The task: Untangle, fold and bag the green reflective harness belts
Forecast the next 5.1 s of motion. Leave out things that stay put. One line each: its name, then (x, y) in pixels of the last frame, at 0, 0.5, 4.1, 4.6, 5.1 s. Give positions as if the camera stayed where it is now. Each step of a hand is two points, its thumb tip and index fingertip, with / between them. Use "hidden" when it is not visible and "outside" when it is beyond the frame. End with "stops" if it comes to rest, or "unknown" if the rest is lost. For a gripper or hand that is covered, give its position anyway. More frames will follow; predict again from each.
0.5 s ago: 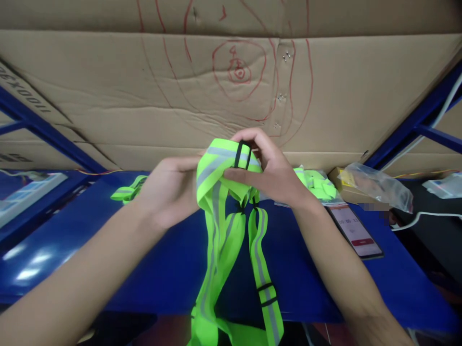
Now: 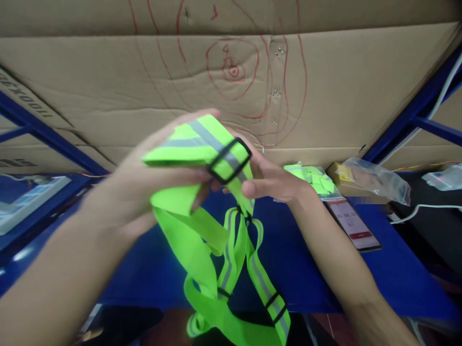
green reflective harness belt: (213, 211) (186, 191) (244, 219) (235, 243) (232, 243)
left hand: (220, 180)/(217, 119) (105, 123)/(89, 75) (185, 245)/(192, 244) (208, 253)/(222, 236) (177, 248)/(194, 241)
right hand: (227, 198)/(206, 144) (242, 204)/(226, 182) (282, 161)/(287, 157) (251, 234)/(216, 235) (263, 233)/(257, 236)

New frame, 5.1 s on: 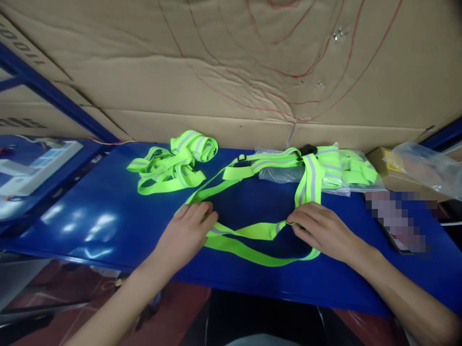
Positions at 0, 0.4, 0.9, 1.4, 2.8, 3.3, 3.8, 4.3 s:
green reflective harness belt: (256, 229) (261, 229) (269, 221) (275, 221) (265, 217) (274, 229) (287, 229) (285, 224)
left hand: (197, 227)/(214, 221) (218, 247)/(221, 239) (243, 244)/(243, 225) (250, 250)/(253, 242) (223, 229)/(224, 235) (250, 229)/(262, 215) (280, 219)/(281, 217) (237, 256)/(253, 249)
right hand: (294, 222)/(287, 224) (296, 220)/(291, 221) (293, 232)/(283, 206) (297, 223)/(289, 203) (295, 220)/(288, 205) (285, 239)/(282, 199) (276, 251)/(269, 218) (311, 217)/(311, 222)

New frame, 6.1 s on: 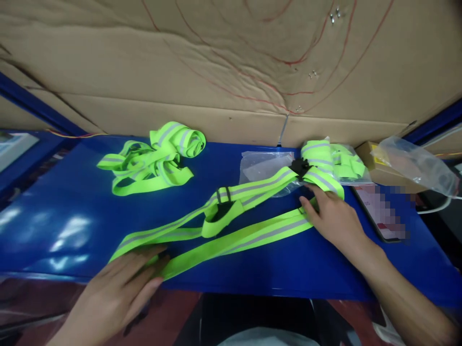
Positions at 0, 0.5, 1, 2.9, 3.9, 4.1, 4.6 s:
green reflective harness belt: (242, 219) (237, 225) (239, 225) (238, 232) (236, 220) (230, 219) (250, 234)
right hand: (302, 200)/(302, 188) (302, 196)/(292, 183) (310, 199)/(304, 183) (305, 209)/(300, 190) (310, 202)/(311, 189) (320, 193)/(326, 188) (313, 195)/(314, 189)

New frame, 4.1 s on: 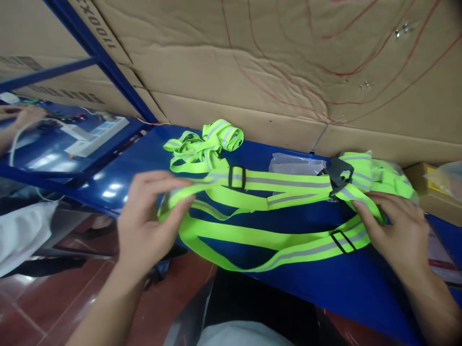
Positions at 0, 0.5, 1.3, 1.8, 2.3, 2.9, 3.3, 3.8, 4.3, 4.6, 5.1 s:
green reflective harness belt: (260, 207) (272, 227) (270, 234) (264, 232) (261, 231) (256, 228) (255, 228) (257, 227) (261, 229) (263, 231) (272, 235)
left hand: (192, 196)/(191, 186) (210, 230)/(215, 221) (250, 221)/(259, 203) (240, 200)/(242, 183) (239, 202)/(243, 182) (240, 202)/(234, 179) (239, 202)/(237, 186) (239, 202)/(238, 185) (247, 199)/(246, 180) (250, 196)/(248, 179) (262, 195)/(258, 181)
right hand: (352, 205)/(359, 202) (343, 206)/(344, 201) (337, 209)/(334, 201) (336, 211)/(331, 204) (334, 211)/(331, 205) (334, 211)/(331, 204) (334, 210)/(334, 197) (339, 210)/(333, 206) (344, 209)/(344, 213) (347, 209)/(346, 212) (356, 210)/(357, 203)

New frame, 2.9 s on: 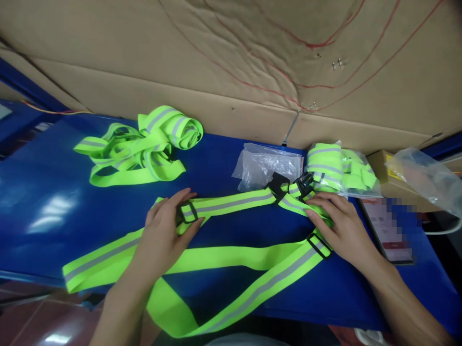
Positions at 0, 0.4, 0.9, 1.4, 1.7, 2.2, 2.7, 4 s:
green reflective harness belt: (224, 250) (223, 250) (225, 250) (230, 252) (233, 254) (245, 255) (236, 256) (272, 262)
left hand: (202, 218)/(191, 189) (201, 218)/(197, 197) (199, 220)/(196, 198) (209, 216)/(207, 190) (213, 211)/(211, 187) (230, 206)/(224, 187) (238, 206)/(228, 187) (341, 200)/(332, 72)
right hand: (309, 213)/(306, 204) (310, 212)/(309, 197) (314, 211)/(309, 207) (319, 210)/(320, 214) (323, 211)/(321, 213) (331, 209)/(331, 201) (295, 195)/(310, 182) (309, 107)/(332, 135)

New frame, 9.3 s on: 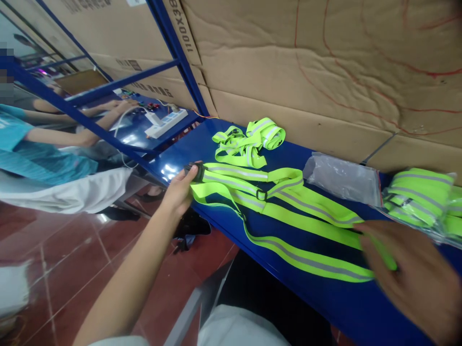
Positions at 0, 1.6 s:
green reflective harness belt: (274, 211) (264, 210)
left hand: (200, 167)/(201, 164) (192, 171)/(191, 174)
right hand: (339, 253)/(328, 235) (344, 208)/(334, 202)

